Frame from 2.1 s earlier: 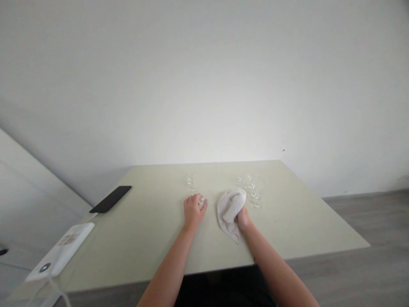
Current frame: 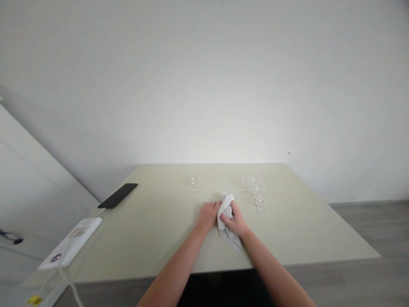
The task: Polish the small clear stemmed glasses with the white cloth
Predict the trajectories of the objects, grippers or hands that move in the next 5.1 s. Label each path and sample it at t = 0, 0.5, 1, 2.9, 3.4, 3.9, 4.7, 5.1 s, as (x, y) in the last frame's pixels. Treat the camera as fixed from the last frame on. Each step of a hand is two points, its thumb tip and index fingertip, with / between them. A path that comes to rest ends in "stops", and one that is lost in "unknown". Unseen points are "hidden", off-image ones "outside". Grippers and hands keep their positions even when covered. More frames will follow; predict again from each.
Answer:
white cloth: (226, 215) (225, 216) (224, 214) hidden hidden (226, 226) (222, 222) (221, 224)
small clear stemmed glass: (220, 209) (219, 208) (218, 208) (217, 210) (218, 209) (218, 209) (217, 202) (216, 201)
left hand: (218, 209)/(220, 205) (218, 209)/(219, 205) (217, 209)/(219, 207) (217, 209)/(219, 209) (218, 209)/(220, 209) (217, 208)/(220, 208) (223, 209)/(218, 198) (214, 203)/(216, 197)

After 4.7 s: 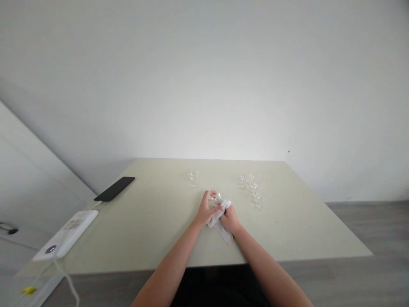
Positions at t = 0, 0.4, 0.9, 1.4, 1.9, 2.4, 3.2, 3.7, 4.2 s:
white cloth: (219, 218) (218, 220) (218, 220) (218, 221) (218, 222) (218, 221) (221, 217) (219, 218) (215, 231)
small clear stemmed glass: (215, 199) (213, 197) (212, 197) (211, 199) (213, 199) (213, 198) (205, 191) (205, 192) (215, 198)
left hand: (220, 205)/(215, 194) (212, 199)/(213, 193) (211, 198)/(213, 191) (208, 196)/(211, 192) (208, 196)/(212, 192) (214, 202)/(214, 196) (210, 196)/(207, 188) (211, 197)/(205, 188) (218, 203)/(213, 191)
right hand: (218, 212)/(214, 210) (216, 212)/(213, 213) (216, 213)/(213, 214) (215, 214)/(213, 215) (215, 213)/(212, 215) (215, 212)/(211, 213) (221, 203)/(218, 205) (219, 207)/(216, 205) (213, 227)/(211, 228)

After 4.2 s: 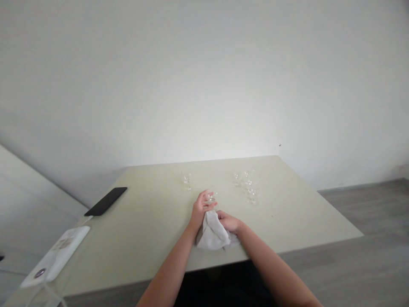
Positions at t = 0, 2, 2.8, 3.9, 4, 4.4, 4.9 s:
white cloth: (213, 232) (215, 230) hidden (218, 210) (217, 202) (218, 206) (218, 205)
small clear stemmed glass: (210, 200) (239, 187) stops
small clear stemmed glass: (187, 181) (187, 181) (218, 201) (215, 205) stops
left hand: (215, 204)/(208, 192) (213, 193)/(208, 184) (213, 204)/(213, 198) (211, 205)/(213, 203) stops
right hand: (210, 228)/(209, 230) (214, 216)/(212, 220) unknown

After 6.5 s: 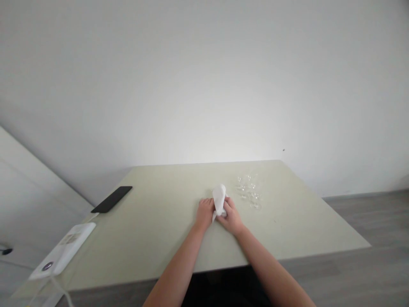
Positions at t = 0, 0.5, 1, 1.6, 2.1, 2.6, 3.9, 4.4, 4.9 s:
white cloth: (219, 200) (220, 203) (220, 206) (222, 202) (221, 204) hidden (223, 214) (222, 214) (223, 218)

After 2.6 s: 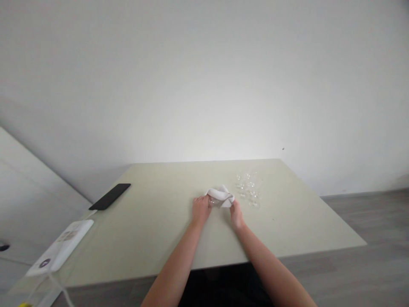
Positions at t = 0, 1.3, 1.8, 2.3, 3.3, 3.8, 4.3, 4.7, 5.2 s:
white cloth: hidden (222, 212) (221, 212) (222, 215) (223, 215) (221, 214) (218, 216) (217, 214) (215, 219)
small clear stemmed glass: (211, 202) (215, 207) (216, 208) (217, 209) (217, 207) (215, 205) (213, 197) stops
left hand: (210, 202)/(209, 199) (212, 207)/(215, 208) (213, 205)/(214, 204) (215, 205)/(216, 204) (213, 208)/(216, 208) (212, 205)/(214, 204) (218, 202)/(217, 196) (214, 200)/(212, 192) (211, 197)/(213, 191)

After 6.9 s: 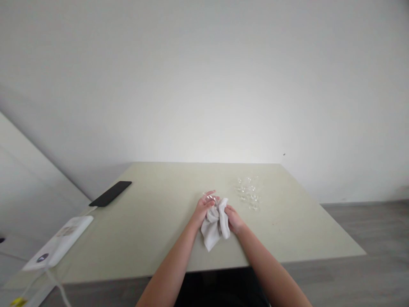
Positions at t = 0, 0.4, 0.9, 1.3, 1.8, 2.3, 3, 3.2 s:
white cloth: (215, 223) (215, 210) (218, 235) (227, 253) stops
small clear stemmed glass: (211, 200) (200, 193) (203, 194) (232, 200) (242, 199) stops
left hand: (214, 202)/(213, 192) (208, 196)/(202, 187) (213, 197)/(202, 188) (240, 210)/(236, 194) (238, 218)/(241, 212) (239, 221)/(245, 212) (232, 212)/(232, 205) (232, 212)/(232, 205)
right hand: (221, 206)/(218, 210) (221, 205)/(220, 206) (217, 221)/(215, 223) (220, 240)/(217, 241) (219, 239)/(216, 241) (218, 241)/(215, 238) stops

